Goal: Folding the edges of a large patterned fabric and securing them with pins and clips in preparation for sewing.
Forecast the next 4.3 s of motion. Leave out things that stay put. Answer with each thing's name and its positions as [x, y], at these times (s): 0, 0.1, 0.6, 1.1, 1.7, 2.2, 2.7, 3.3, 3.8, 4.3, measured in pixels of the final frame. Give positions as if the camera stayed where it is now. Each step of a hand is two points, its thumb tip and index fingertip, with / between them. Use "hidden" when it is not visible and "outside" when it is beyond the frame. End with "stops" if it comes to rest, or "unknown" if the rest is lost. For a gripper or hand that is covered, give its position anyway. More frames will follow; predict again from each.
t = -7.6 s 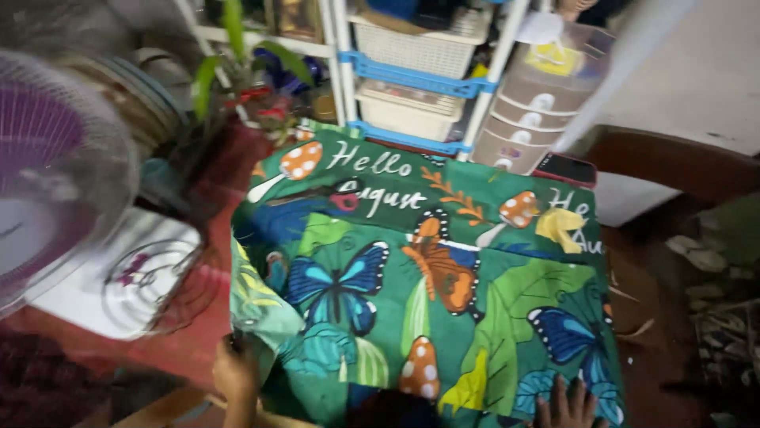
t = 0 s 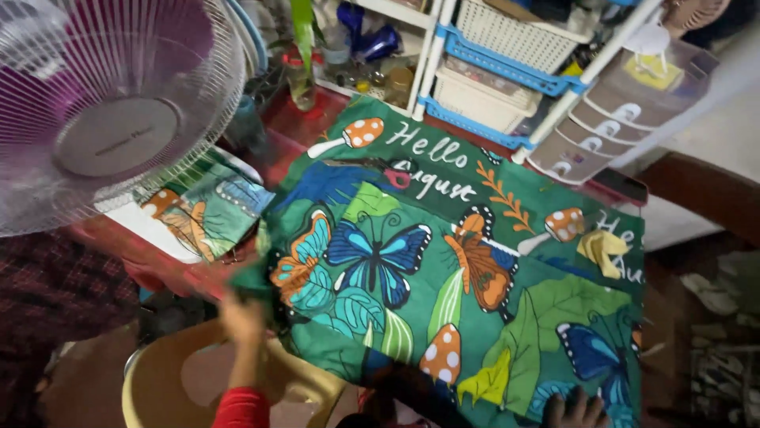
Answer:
large green butterfly-print fabric: [445, 273] [441, 275] [435, 274] [434, 266] [430, 271] [434, 266] [442, 246] [442, 246] [442, 246] [450, 234]
left hand: [250, 303]/[240, 292] [220, 302]/[211, 296] [268, 337]/[257, 334] [352, 367]/[333, 335] [335, 298]/[318, 284] [338, 299]/[321, 275] [339, 283]/[323, 270] [342, 227]/[324, 207] stops
right hand: [560, 394]/[560, 396] [557, 388]/[584, 381] outside outside outside outside unknown

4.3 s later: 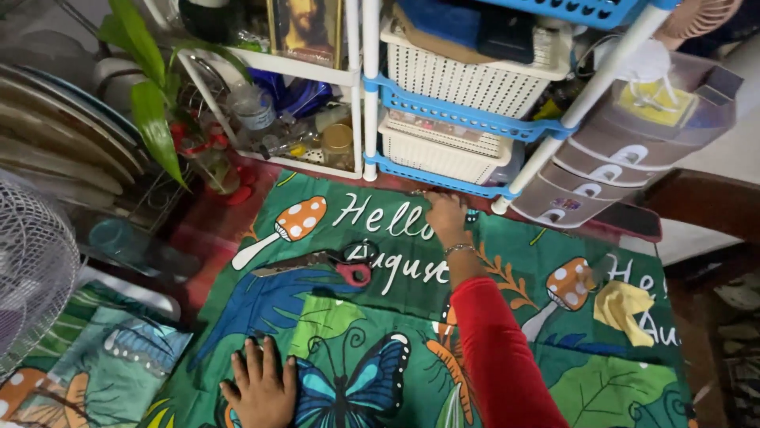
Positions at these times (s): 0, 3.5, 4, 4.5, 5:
large green butterfly-print fabric: [433, 327] [408, 350] stops
yellow cloth scrap: [625, 311] [625, 311] [625, 311] [605, 332] [565, 295]
small clear pin jar with yellow top: [591, 277] [607, 283] [608, 240] [598, 233] [598, 233]
right hand: [436, 210]/[423, 193] [606, 288]/[609, 280] [613, 250]/[617, 237] [595, 311]/[601, 293] [632, 362]/[633, 355]

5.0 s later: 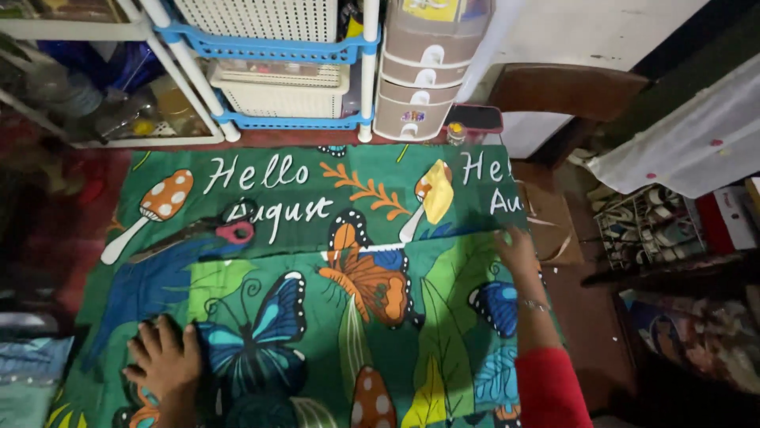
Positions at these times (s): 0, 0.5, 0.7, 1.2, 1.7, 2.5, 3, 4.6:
small butterfly-print fabric panel: [350, 333] [351, 322] [351, 323] [352, 326] [358, 312] stops
scissors with pink and black handles: [202, 232] [202, 232] [202, 232] [202, 232] [202, 232] [202, 232] [194, 232] [188, 223]
yellow cloth scrap: [437, 194] [437, 194] [437, 194] [437, 194] [437, 194] [490, 174] [481, 176] [472, 177]
left hand: [191, 326]/[158, 314] [199, 293]/[185, 292] [195, 293]/[192, 293] [180, 278]/[172, 279] [229, 269]/[195, 256] [265, 271]/[246, 256] [236, 233]/[226, 220] outside
right hand: [496, 231]/[498, 226] [523, 261]/[532, 255] [513, 254]/[530, 244] [518, 241]/[525, 247] [463, 215]/[457, 206] [442, 173]/[464, 173] [433, 183]/[447, 167] [550, 379]/[557, 358]

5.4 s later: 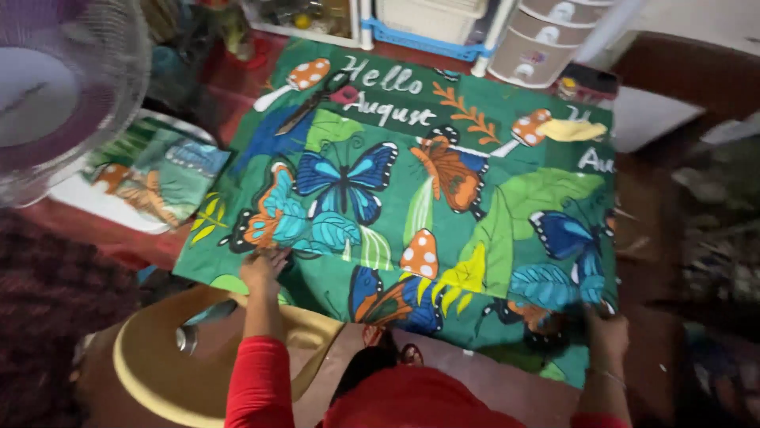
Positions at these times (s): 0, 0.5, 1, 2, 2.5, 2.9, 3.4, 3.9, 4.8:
large green butterfly-print fabric: [410, 208] [410, 208] [410, 208] [410, 208] [404, 195] stops
left hand: [270, 251]/[268, 249] [275, 236]/[267, 238] [267, 227]/[258, 235] [281, 239]/[256, 223] [272, 235]/[256, 227] [286, 185]/[274, 179] [314, 130]/[304, 133] [307, 124]/[299, 124] [316, 117]/[301, 111]
right hand: [584, 303]/[595, 312] [578, 306]/[589, 311] [588, 296]/[609, 305] [565, 305]/[588, 293] [606, 334]/[615, 344] [627, 272]/[641, 276] [601, 186]/[605, 188] [590, 181]/[595, 181] [595, 180]/[608, 178]

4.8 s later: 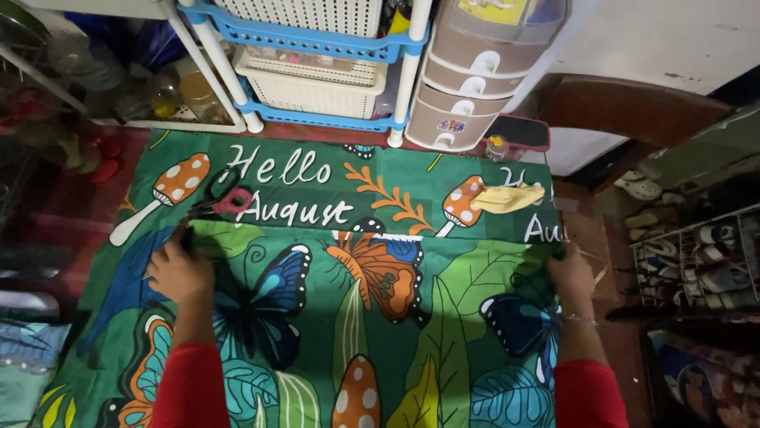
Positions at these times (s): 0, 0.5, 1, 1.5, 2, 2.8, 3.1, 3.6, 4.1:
left hand: [200, 245]/[177, 245] [263, 252]/[239, 229] [264, 252]/[239, 229] [292, 217]/[282, 186] [321, 176]/[323, 171] [346, 205]/[347, 182] stops
right hand: [547, 257]/[559, 250] [426, 218]/[425, 205] [402, 176]/[405, 150] [407, 179]/[409, 166] [426, 185]/[427, 179] [431, 207]/[422, 197] stops

